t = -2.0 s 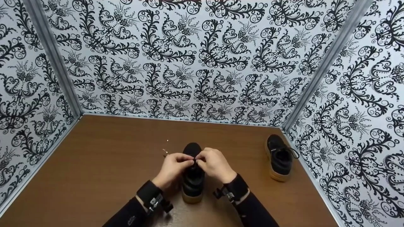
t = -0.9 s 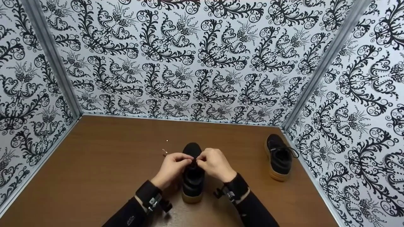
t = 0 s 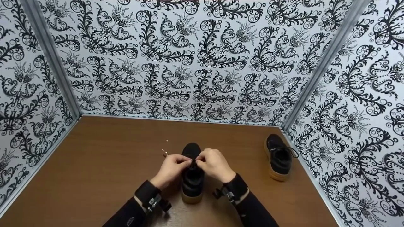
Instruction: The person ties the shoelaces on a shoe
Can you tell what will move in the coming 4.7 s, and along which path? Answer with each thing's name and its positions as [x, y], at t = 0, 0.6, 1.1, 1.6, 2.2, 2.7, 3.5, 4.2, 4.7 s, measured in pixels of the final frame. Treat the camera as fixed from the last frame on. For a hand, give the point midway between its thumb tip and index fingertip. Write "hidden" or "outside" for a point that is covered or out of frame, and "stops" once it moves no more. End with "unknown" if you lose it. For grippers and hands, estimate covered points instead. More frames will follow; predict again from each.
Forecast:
left hand: [193, 163] [194, 164] [191, 164] [190, 164] [189, 165] [189, 165] [189, 166] [189, 165] [186, 166]
right hand: [198, 163] [197, 163] [198, 162] [201, 162] [201, 165] [199, 171] [195, 171] [203, 164] [206, 164]

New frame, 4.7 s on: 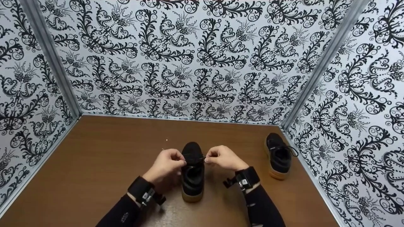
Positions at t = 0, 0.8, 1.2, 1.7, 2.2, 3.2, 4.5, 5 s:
right hand: [206, 163] [204, 159] [200, 157] [201, 155] [202, 155] [204, 162] [201, 158] [205, 155]

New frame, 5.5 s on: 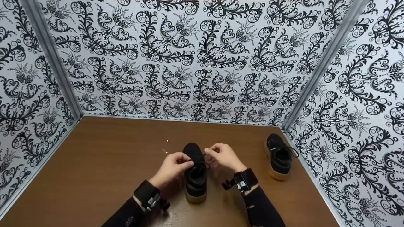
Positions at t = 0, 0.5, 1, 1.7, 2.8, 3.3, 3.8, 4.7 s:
right hand: [207, 155] [206, 167] [213, 162] [213, 168] [219, 164] [215, 163] [218, 165] [207, 159]

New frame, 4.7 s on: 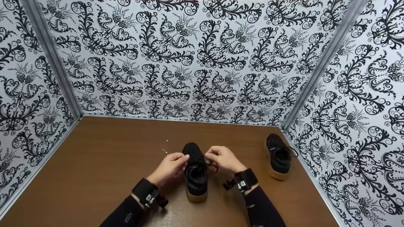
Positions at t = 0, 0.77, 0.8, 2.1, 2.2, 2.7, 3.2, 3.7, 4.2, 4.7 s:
left hand: [188, 163] [189, 164] [189, 164] [187, 163] [187, 163] [186, 157] [188, 171] [191, 173] stops
right hand: [206, 159] [208, 160] [208, 160] [222, 167] [222, 167] [215, 167] [207, 175] [205, 175] [206, 175] [209, 174]

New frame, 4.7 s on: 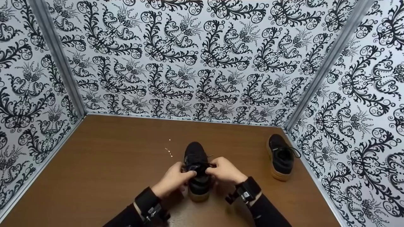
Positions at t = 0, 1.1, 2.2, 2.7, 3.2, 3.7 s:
black sneaker with tan sole: [198, 172] [229, 153] [252, 151] [257, 152] stops
left hand: [193, 173] [226, 160] [250, 168] [255, 168] stops
right hand: [212, 174] [241, 154] [264, 152] [268, 153] [269, 152] [271, 142]

